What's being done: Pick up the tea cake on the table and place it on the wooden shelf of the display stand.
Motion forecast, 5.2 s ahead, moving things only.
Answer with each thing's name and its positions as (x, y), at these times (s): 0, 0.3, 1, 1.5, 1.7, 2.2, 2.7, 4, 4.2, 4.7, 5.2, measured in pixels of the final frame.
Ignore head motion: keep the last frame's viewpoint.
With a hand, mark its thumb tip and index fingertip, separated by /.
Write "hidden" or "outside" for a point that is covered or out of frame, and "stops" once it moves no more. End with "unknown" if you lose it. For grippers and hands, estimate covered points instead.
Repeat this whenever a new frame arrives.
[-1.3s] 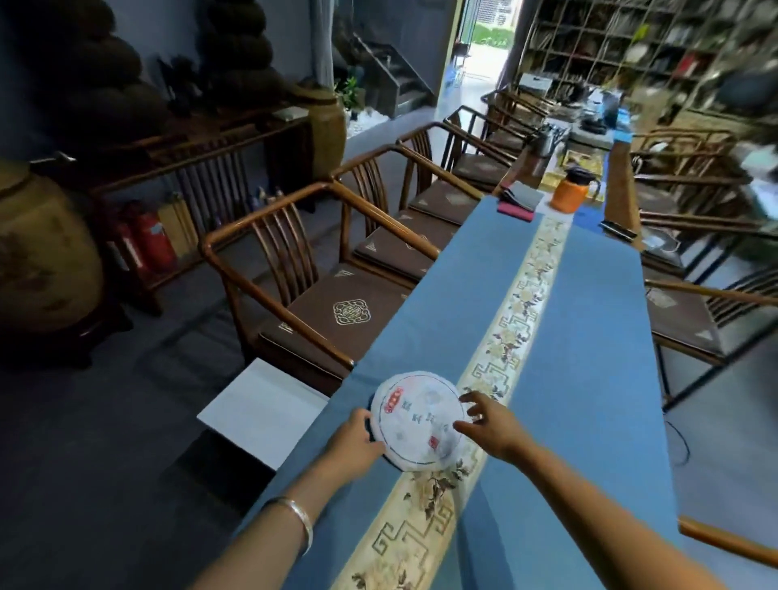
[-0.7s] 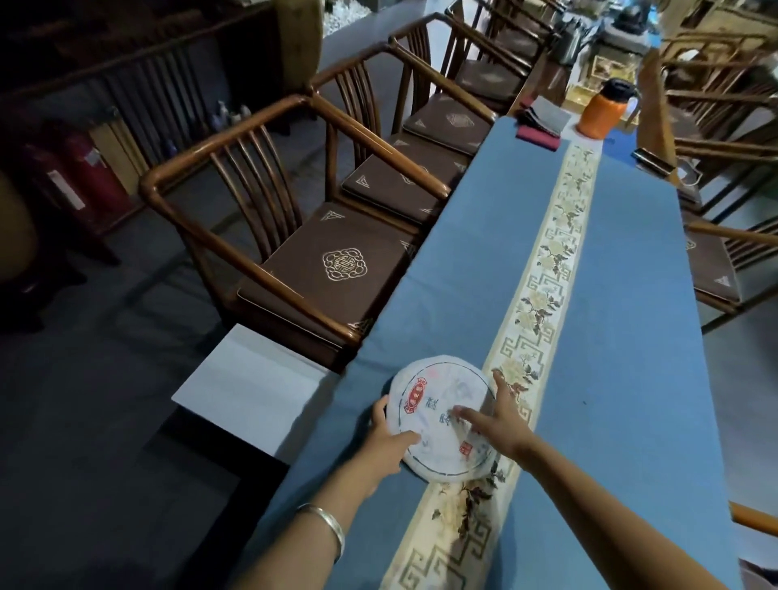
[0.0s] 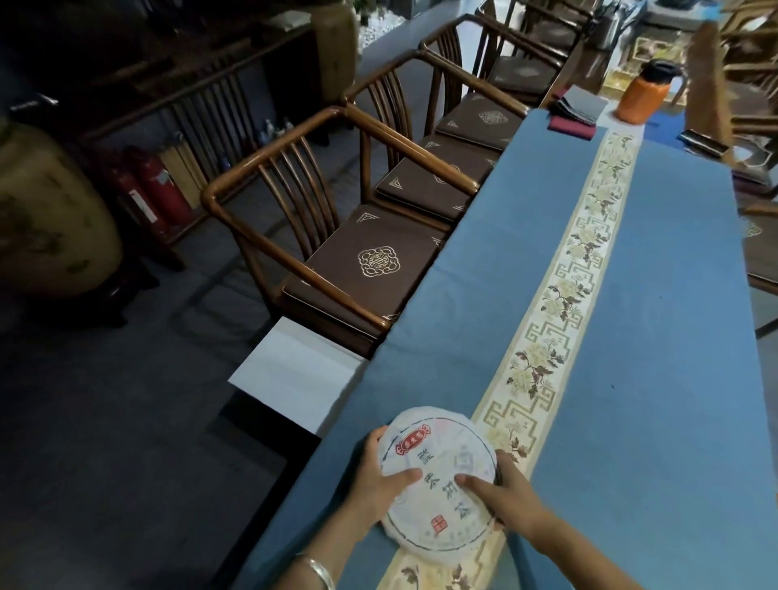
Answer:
round white paper-wrapped tea cake: (438, 483) (432, 515) hidden hidden hidden hidden hidden hidden hidden hidden hidden
left hand: (421, 476)/(397, 433) (409, 507)/(383, 460) unknown
right hand: (457, 481)/(473, 460) (457, 500)/(466, 473) unknown

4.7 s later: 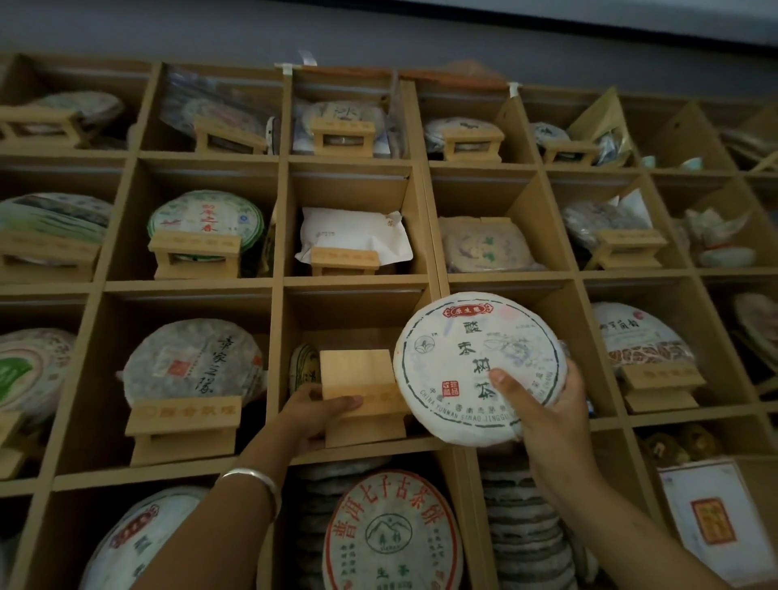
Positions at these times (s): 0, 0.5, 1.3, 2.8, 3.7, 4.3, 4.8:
round white paper-wrapped tea cake: (480, 369) (484, 328) (376, 314) (335, 384) (349, 340) (358, 354) (357, 357)
small wooden tea cake stand: (363, 398) (360, 413) (357, 452) (330, 492) (353, 398) (360, 409) (360, 410)
left hand: (364, 399)/(332, 391) (355, 420)/(321, 394) (325, 436)/(316, 384) (301, 476)/(286, 445) (334, 377)/(323, 379) (344, 391)/(330, 391) (344, 391)/(325, 396)
right hand: (495, 379)/(534, 338) (499, 336)/(549, 304) (397, 342)/(440, 293) (389, 375)/(377, 413) (370, 375)/(391, 349) (371, 392)/(395, 364) (374, 392)/(386, 389)

